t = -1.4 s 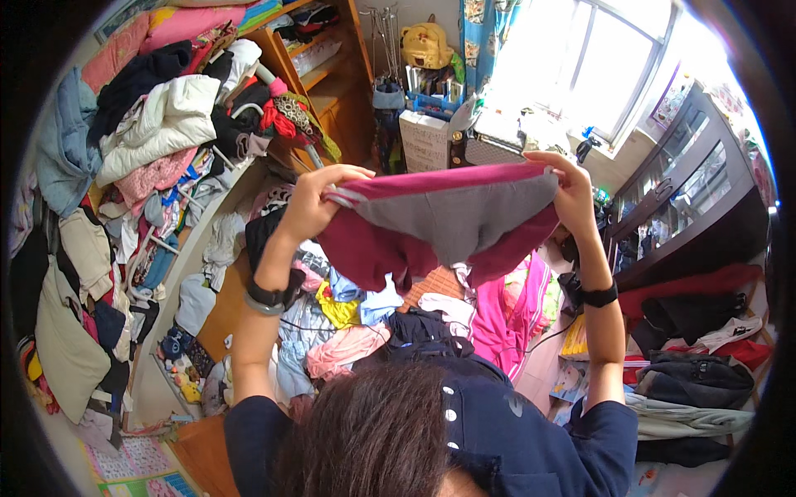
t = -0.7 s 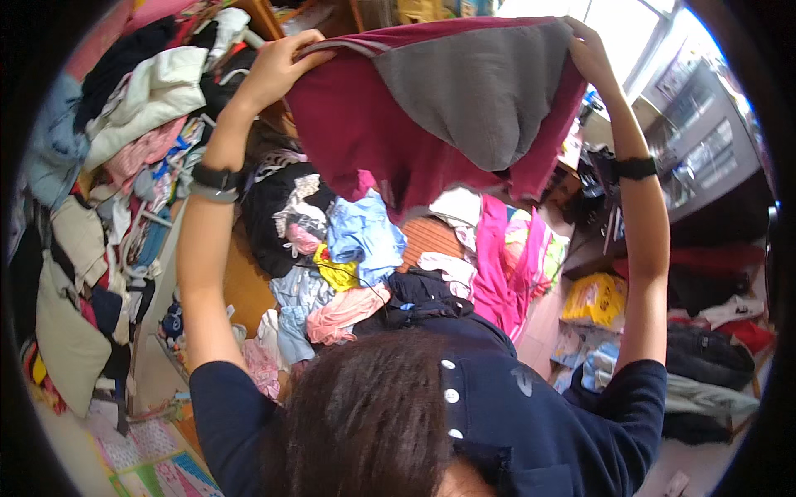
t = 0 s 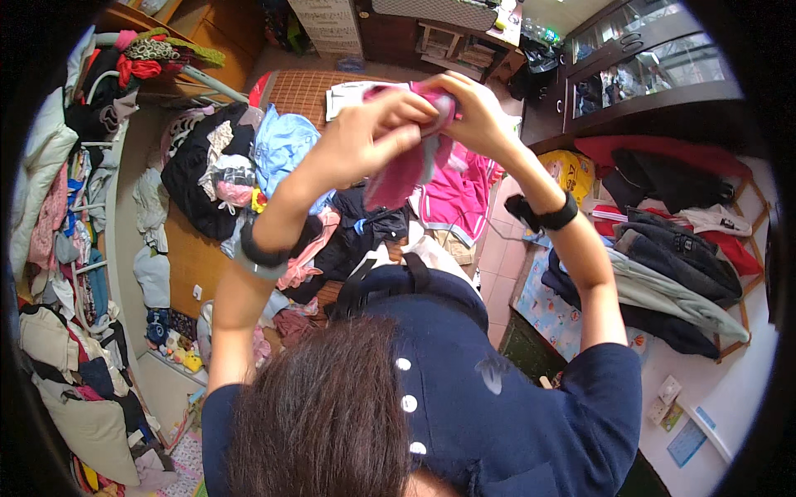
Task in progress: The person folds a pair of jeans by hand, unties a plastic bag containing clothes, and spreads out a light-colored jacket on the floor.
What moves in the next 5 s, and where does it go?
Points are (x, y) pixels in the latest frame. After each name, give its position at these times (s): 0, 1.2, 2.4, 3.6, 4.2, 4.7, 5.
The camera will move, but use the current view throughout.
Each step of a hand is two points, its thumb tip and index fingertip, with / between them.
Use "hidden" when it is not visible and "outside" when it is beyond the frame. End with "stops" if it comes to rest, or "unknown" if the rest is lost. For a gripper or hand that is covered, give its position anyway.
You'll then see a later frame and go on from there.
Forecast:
pink and gray garment: (408, 149) (402, 252) stops
light blue shirt: (286, 147) (286, 147) (283, 177) (341, 267) stops
yellow shirt with red print: (259, 201) (259, 201) (259, 201) (290, 194) (367, 330) stops
blue jeans with embroidered pocket: hidden hidden hidden (262, 193) (262, 193) (263, 199) (248, 214)
left hand: (415, 135)/(428, 113) (333, 281)/(335, 275) (345, 295)/(346, 294) (347, 304)/(352, 303) (346, 310)/(354, 310) (347, 315)/(356, 315) (340, 317)/(350, 316)
right hand: (430, 117)/(428, 87) (411, 202)/(409, 206) (334, 207)/(310, 197) (313, 190)/(306, 180) (319, 221)/(314, 208) (316, 211)/(314, 199) (328, 239)/(330, 231)

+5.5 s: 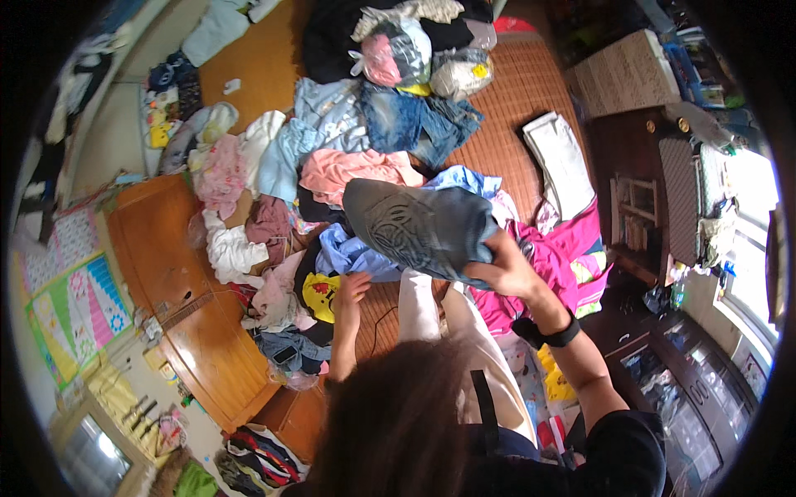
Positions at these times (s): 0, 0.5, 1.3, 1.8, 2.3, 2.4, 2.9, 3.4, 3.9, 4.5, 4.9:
blue jeans with embroidered pocket: (420, 230) outside outside outside outside outside outside outside outside (621, 437) (722, 351)
left hand: (341, 277)/(365, 273) (360, 216)/(471, 197) outside/(670, 448) unknown
right hand: (467, 273)/(461, 259) (537, 389)/(542, 356) (634, 453)/(695, 383) unknown

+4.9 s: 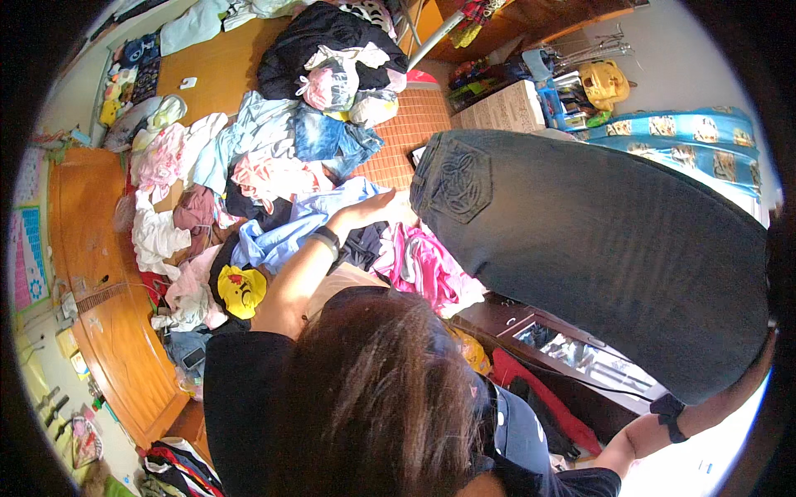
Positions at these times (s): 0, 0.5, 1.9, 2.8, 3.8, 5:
blue jeans with embroidered pocket: (585, 242) (542, 283) (455, 217) (434, 231) (425, 221) (440, 182)
left hand: (403, 205)/(411, 193) (434, 207)/(437, 212) (449, 165)/(437, 154) (458, 228)/(437, 230) (379, 179)/(378, 170) (430, 154)/(429, 151)

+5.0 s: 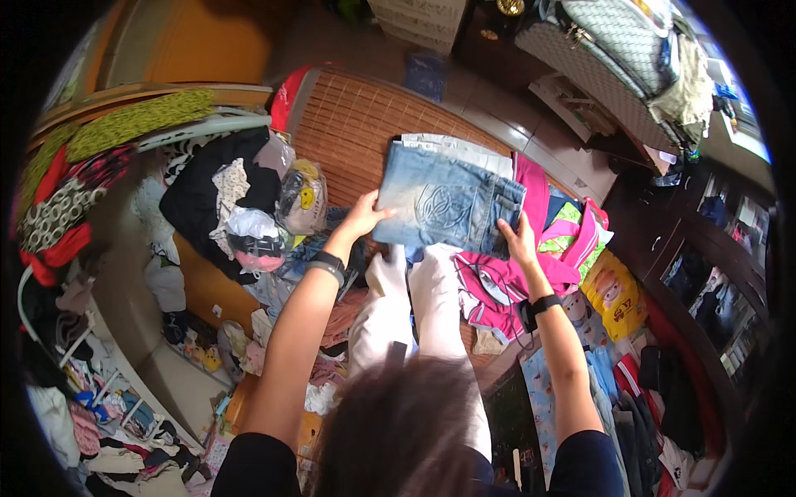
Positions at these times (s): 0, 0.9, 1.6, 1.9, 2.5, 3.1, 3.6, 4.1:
blue jeans with embroidered pocket: (448, 203) (442, 169) stops
smiley-face plastic bag of clothes: (302, 196) (299, 198) (327, 200) (347, 200) (352, 198) stops
left hand: (395, 209)/(393, 194) (292, 226)/(288, 224) (334, 199)/(329, 207) (346, 208)/(343, 206) (346, 203)/(342, 202) (346, 203)/(337, 195) (345, 196)/(341, 193) (343, 194)/(340, 192)
right hand: (502, 218)/(511, 206) (450, 192)/(445, 191) (363, 171)/(358, 162) (361, 204)/(346, 197) (361, 202)/(358, 196) (350, 205)/(350, 197) (348, 195)/(349, 191) (352, 198)/(350, 194)

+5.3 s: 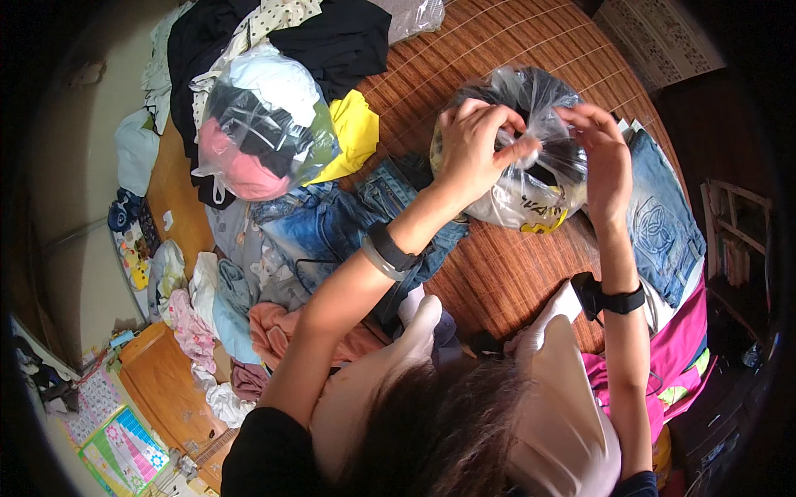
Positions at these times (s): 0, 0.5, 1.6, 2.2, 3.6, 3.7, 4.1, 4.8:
smiley-face plastic bag of clothes: (516, 149) (532, 153) (516, 179) (531, 142) (381, 142) (379, 144) (378, 144) (393, 157)
black garment with yellow collar: hidden (551, 147) (563, 83) hidden (564, 183) stops
left hand: (533, 137)/(519, 126) (495, 203)/(479, 165) (468, 226)/(450, 194) (478, 236)/(504, 169) (417, 286)/(424, 238) (415, 293)/(429, 248) (386, 274)/(374, 239) (377, 288)/(369, 265)
right hand: (592, 135)/(570, 110) (628, 122)/(622, 105) (648, 103)/(627, 84) unknown

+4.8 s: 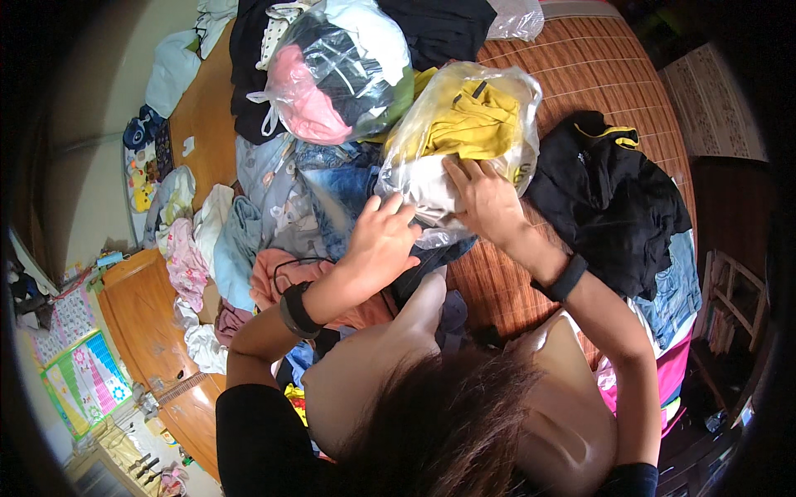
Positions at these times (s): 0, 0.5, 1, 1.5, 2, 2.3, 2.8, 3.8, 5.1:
smiley-face plastic bag of clothes: (463, 143) (446, 148) (474, 150) stops
beige jacket with cartoon print: (433, 184) (612, 102) (637, 196) (618, 201) (596, 185) (583, 178) (586, 160) hidden hidden
left hand: (412, 260)/(411, 236) (419, 247)/(412, 210) (592, 154)/(607, 123) (592, 137)/(587, 93) (527, 84)/(519, 78) (537, 145)/(534, 132) (553, 285)/(578, 257) unknown
right hand: (452, 204)/(455, 160) (660, 159)/(647, 141) (671, 206)/(662, 191) (662, 190)/(651, 176) (645, 192)/(633, 182) (634, 224)/(623, 223) (625, 110)/(644, 94) unknown

